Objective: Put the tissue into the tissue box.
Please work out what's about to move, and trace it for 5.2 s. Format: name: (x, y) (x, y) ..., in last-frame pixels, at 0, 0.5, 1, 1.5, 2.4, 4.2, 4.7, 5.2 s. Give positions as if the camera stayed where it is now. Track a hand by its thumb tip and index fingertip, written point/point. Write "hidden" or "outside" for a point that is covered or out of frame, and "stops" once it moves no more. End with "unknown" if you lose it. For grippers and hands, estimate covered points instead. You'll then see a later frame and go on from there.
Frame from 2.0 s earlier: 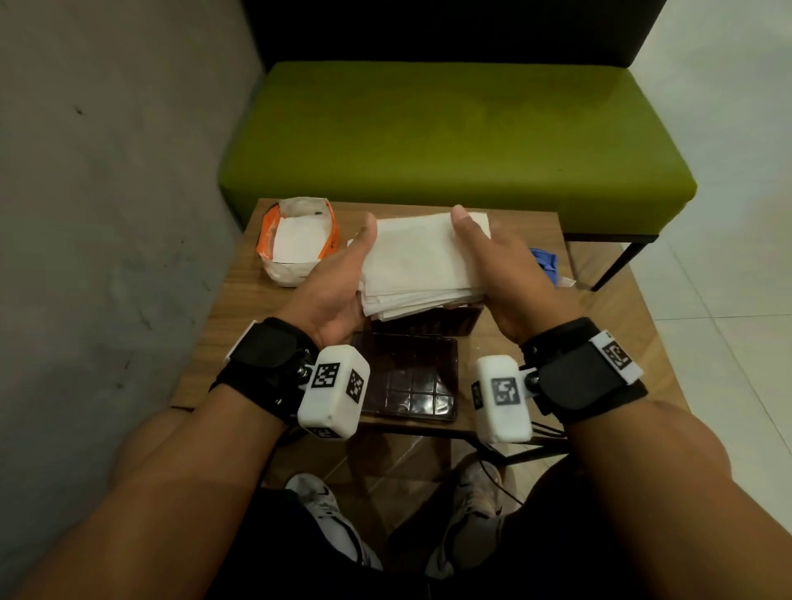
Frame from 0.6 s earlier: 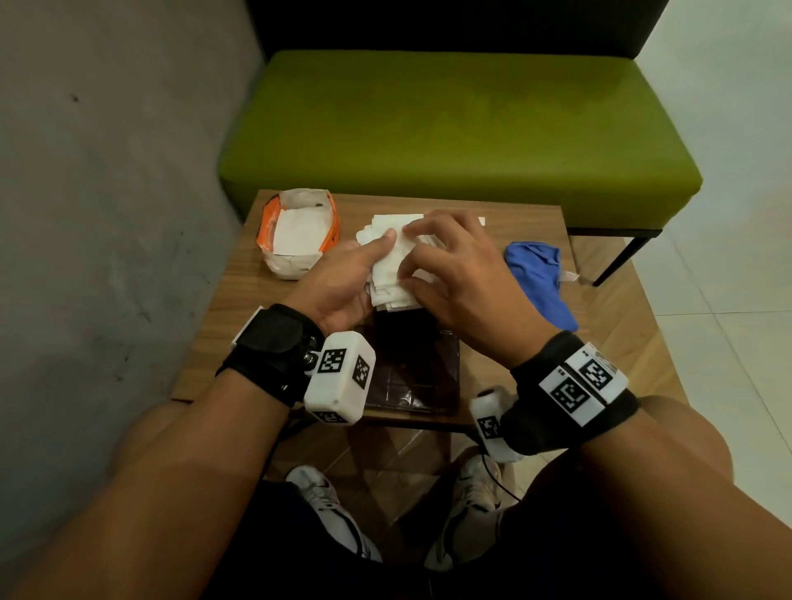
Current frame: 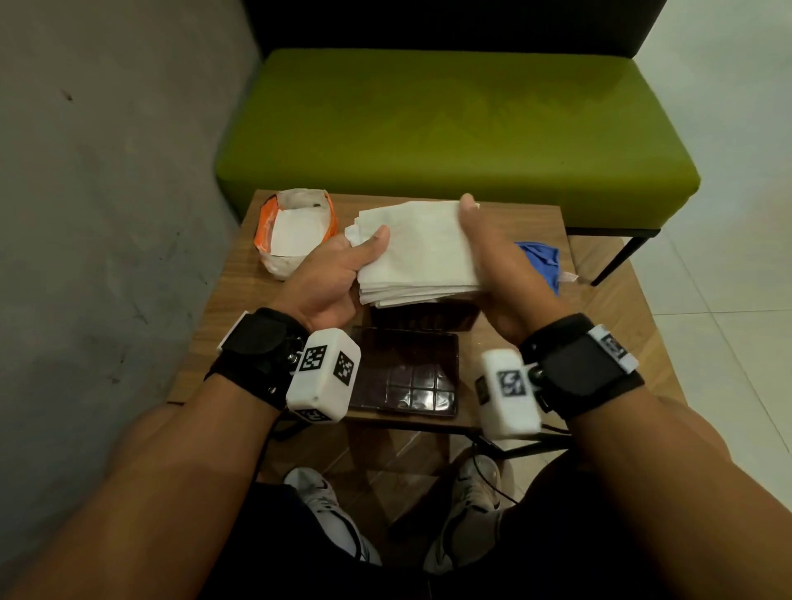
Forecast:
stack of white tissues: (418, 251) (417, 247) (424, 262) (417, 277) (421, 285) (433, 299) stops
stack of white tissues: (297, 231) (297, 231) (297, 231) (297, 231) (297, 231) (297, 225) (298, 205) (266, 163)
left hand: (385, 234)/(402, 234) (382, 227)/(391, 229) (400, 244)/(373, 250) (394, 273)/(374, 241) (389, 299)/(380, 269) (308, 244)/(286, 236) (307, 240)/(297, 208) (271, 154)/(276, 147)
right hand: (458, 203)/(435, 225) (458, 228)/(454, 223) (462, 254)/(474, 240) (467, 270)/(464, 254) (465, 270)/(476, 268) (322, 224)/(317, 225) (336, 200)/(326, 208) (286, 114)/(280, 151)

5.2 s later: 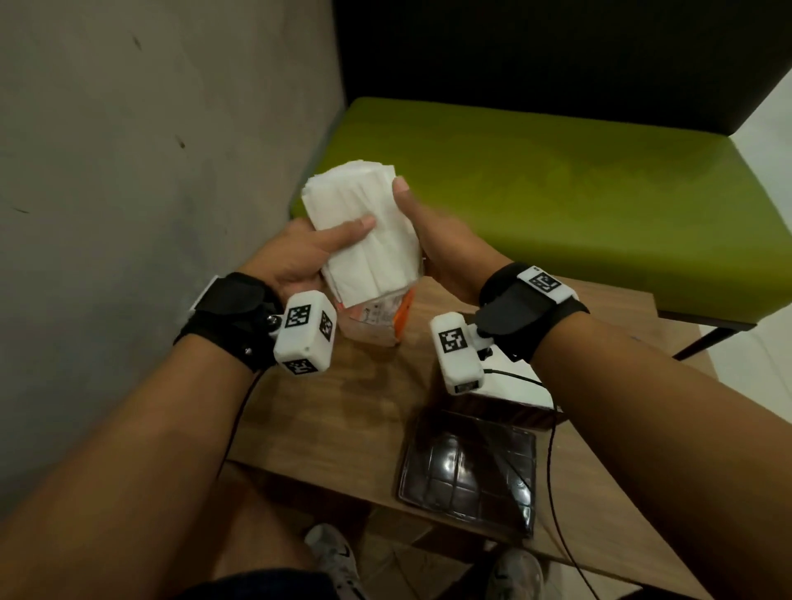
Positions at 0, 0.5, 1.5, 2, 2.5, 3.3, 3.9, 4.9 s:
stack of white tissues: (363, 233) (477, 320) (495, 369) (491, 379) (490, 382) (499, 370) (505, 368) (503, 361)
left hand: (370, 225)/(372, 214) (455, 275)/(466, 273) (479, 328)/(476, 315) (483, 339)/(483, 324) (483, 340)/(482, 324) (475, 327)/(478, 316) (494, 340)/(495, 322) (482, 310)/(478, 330)
right hand: (393, 189)/(375, 218) (525, 266)/(522, 272) (531, 336)/(543, 352) (519, 350)/(532, 362) (527, 353)/(537, 367) (562, 343)/(566, 375) (556, 325)/(554, 327) (545, 334)/(523, 330)

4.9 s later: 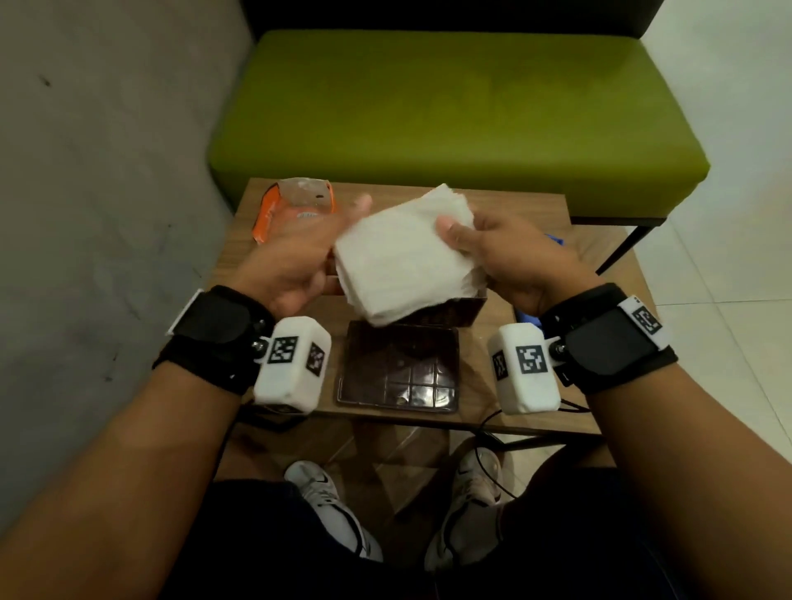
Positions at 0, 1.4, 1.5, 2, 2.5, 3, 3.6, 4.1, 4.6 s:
stack of white tissues: (406, 256) (402, 231) (396, 241) (405, 265) (413, 261) (407, 254) (412, 249) (402, 260) (418, 249)
left hand: (374, 206)/(379, 230) (366, 209)/(377, 209) (361, 207)/(373, 204) (374, 218)/(383, 214) (390, 221)/(397, 224) (378, 213)/(386, 208) (355, 192)/(395, 214) (363, 206)/(395, 224) (410, 260)/(413, 249)
right hand: (440, 225)/(425, 227) (434, 260)/(432, 228) (425, 272)/(422, 247) (435, 212)/(409, 225) (453, 209)/(426, 221) (433, 190)/(415, 217) (444, 205)/(429, 208) (434, 212)/(424, 217) (465, 196)/(452, 211)

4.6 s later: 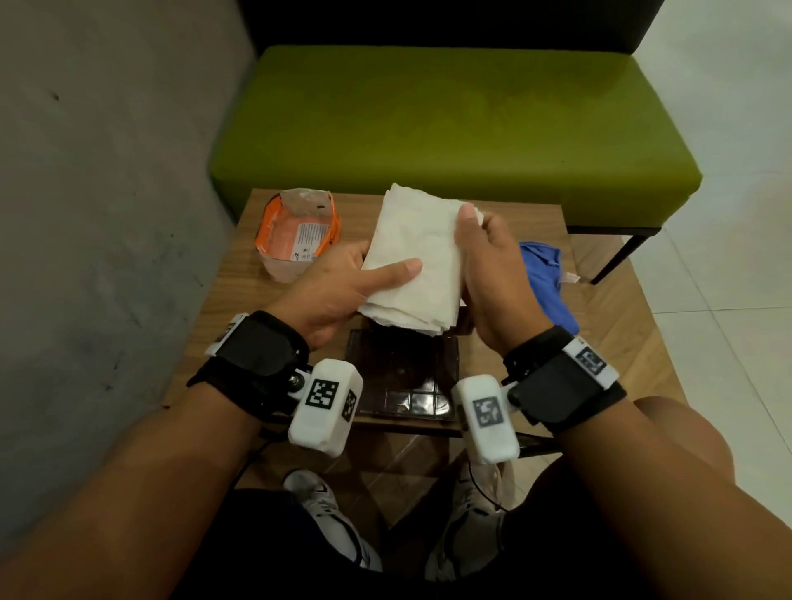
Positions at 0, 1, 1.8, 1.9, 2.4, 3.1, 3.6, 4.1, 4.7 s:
stack of white tissues: (418, 259) (419, 257) (422, 260) (421, 264) (429, 270) (435, 273) (431, 279) stops
left hand: (411, 269)/(414, 259) (378, 222)/(392, 226) (392, 240)/(364, 225) (392, 245)/(364, 228) (400, 263)/(383, 234) (416, 302)/(406, 255) (409, 294)/(402, 252) (408, 295)/(400, 257) (408, 296)/(398, 261)
right hand: (464, 207)/(451, 221) (460, 213)/(465, 219) (457, 245)/(464, 237) (460, 244)/(465, 237) (470, 251)/(468, 246) (465, 297)/(465, 258) (455, 297)/(471, 266) (461, 281)/(481, 267) (453, 286)/(473, 268)

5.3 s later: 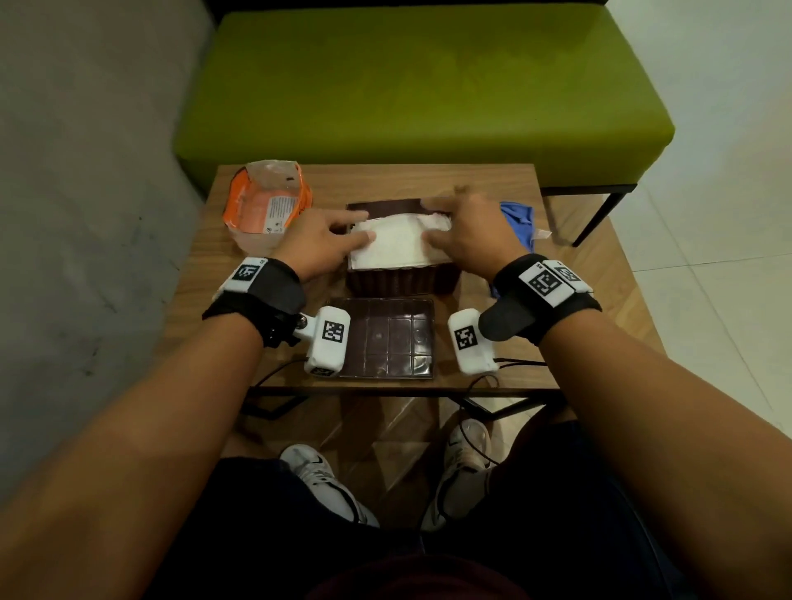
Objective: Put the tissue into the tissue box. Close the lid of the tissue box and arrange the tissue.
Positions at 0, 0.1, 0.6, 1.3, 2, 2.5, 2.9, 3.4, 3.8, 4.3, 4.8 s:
stack of white tissues: hidden hidden hidden hidden hidden hidden (385, 180) (387, 222) (388, 221) (371, 221) (377, 216)
brown woven tissue box: (401, 275) (401, 275) (401, 275) (401, 275) (401, 275) (398, 255) (387, 215) (387, 236) stops
flat dark brown tissue box lid: (381, 338) (381, 338) (378, 340) (404, 255) (402, 229) (396, 229) hidden hidden hidden hidden hidden
left hand: (372, 235)/(364, 215) (347, 215)/(343, 206) (343, 325)/(323, 323) (341, 261)/(327, 246) (349, 234)/(340, 226) (358, 218)/(350, 231) (357, 241)/(324, 222) (365, 281)/(334, 214) (371, 275)/(340, 178) (369, 277)/(352, 193) (373, 276)/(353, 193)
right hand: (428, 237)/(426, 207) (444, 210)/(446, 196) (426, 331)/(443, 337) (466, 248)/(477, 239) (458, 222)/(465, 220) (455, 219)/(452, 221) (430, 211)/(456, 225) (431, 271)/(441, 238) (434, 206)/(435, 203) (384, 210)/(381, 210) (388, 200)/(385, 199)

